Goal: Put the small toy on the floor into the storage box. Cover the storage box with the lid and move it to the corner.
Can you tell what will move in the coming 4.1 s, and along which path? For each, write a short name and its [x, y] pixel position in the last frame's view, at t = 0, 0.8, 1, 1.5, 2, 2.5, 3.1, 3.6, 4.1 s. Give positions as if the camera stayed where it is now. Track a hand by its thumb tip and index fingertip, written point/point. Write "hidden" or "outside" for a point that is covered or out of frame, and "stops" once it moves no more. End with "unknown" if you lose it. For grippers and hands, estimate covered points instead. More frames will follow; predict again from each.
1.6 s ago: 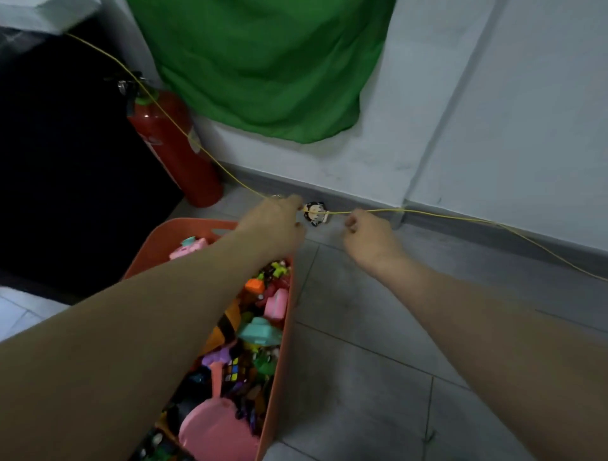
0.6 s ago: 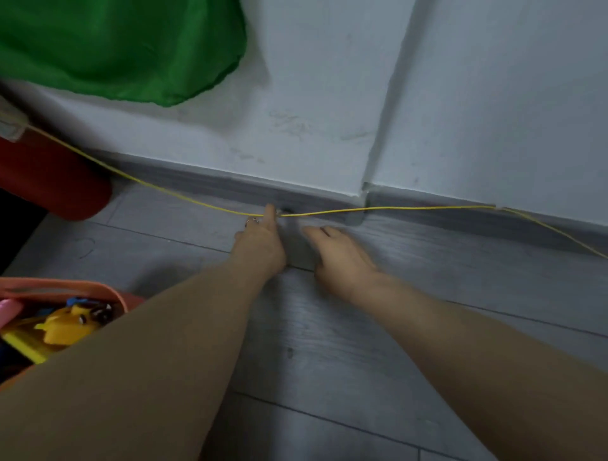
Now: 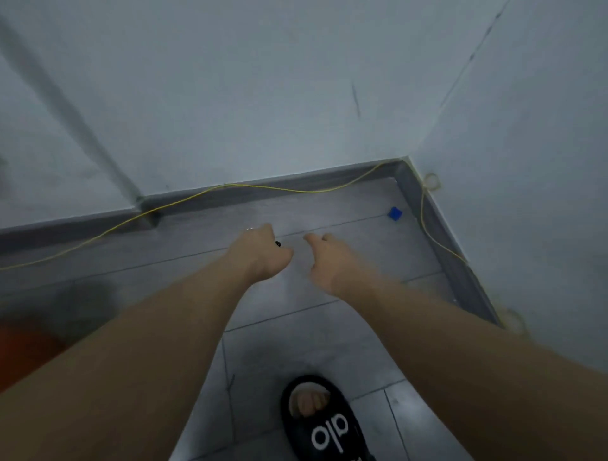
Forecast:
small black cartoon figure toy: [277, 244] [364, 289] [359, 273] [329, 260] [295, 246] outside outside outside outside
small blue square block: [395, 214] [395, 214] [395, 214] [398, 213] [340, 231] outside outside outside outside
left hand: [286, 246]/[272, 242] [373, 290]/[361, 276] [365, 274]/[357, 260] [349, 240]/[351, 213] [299, 244]/[298, 216] outside outside outside outside
right hand: [316, 263]/[308, 233] [382, 338]/[394, 325] [389, 285]/[397, 280] [393, 235]/[389, 211] [336, 237]/[341, 227] outside outside outside outside

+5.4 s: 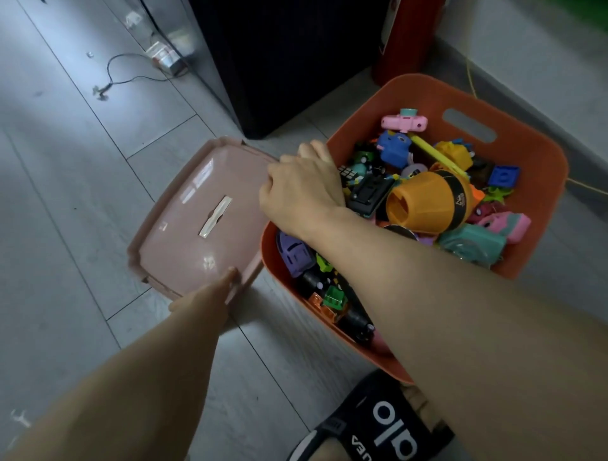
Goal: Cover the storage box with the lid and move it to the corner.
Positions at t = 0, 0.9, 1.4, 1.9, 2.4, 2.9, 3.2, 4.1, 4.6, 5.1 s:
pink plastic lid with white handle: [215, 217] [217, 204] [226, 314] hidden hidden hidden hidden hidden hidden hidden
left hand: [222, 275]/[207, 303] [210, 282]/[205, 294] unknown
right hand: [269, 175]/[277, 180] [263, 180]/[278, 179] [327, 72]/[340, 55] outside [564, 215]/outside [533, 226]/[552, 197] [520, 229]/[548, 197] [530, 154]/[536, 144] [537, 132]/[540, 135] [510, 130]/[515, 124]

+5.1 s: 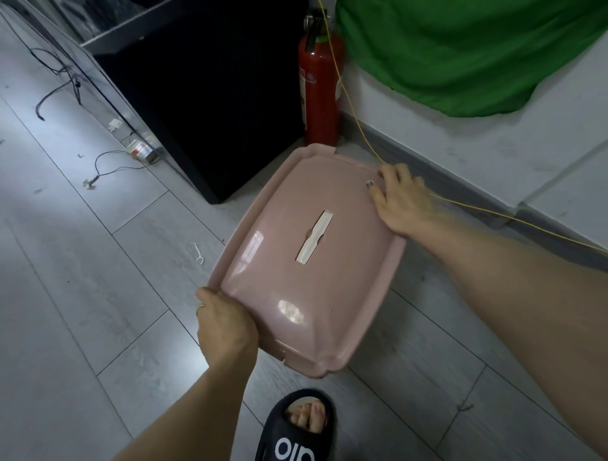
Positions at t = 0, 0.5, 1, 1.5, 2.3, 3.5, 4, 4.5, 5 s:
pink plastic lid with white handle: [313, 241] [316, 241] [316, 241] [309, 234] [399, 275] outside hidden outside outside
orange storage box full of toys: hidden hidden hidden hidden [489, 395] outside hidden hidden hidden
left hand: [211, 294]/[216, 299] [215, 288]/[211, 305] [218, 285]/[239, 317] [211, 263]/[218, 290] [322, 228]/[297, 239] [527, 202]/[449, 218] outside outside outside
right hand: [370, 182]/[380, 176] [378, 181]/[391, 180] [373, 156]/[377, 159] [365, 154]/[371, 170] [520, 270]/[505, 293] outside unknown

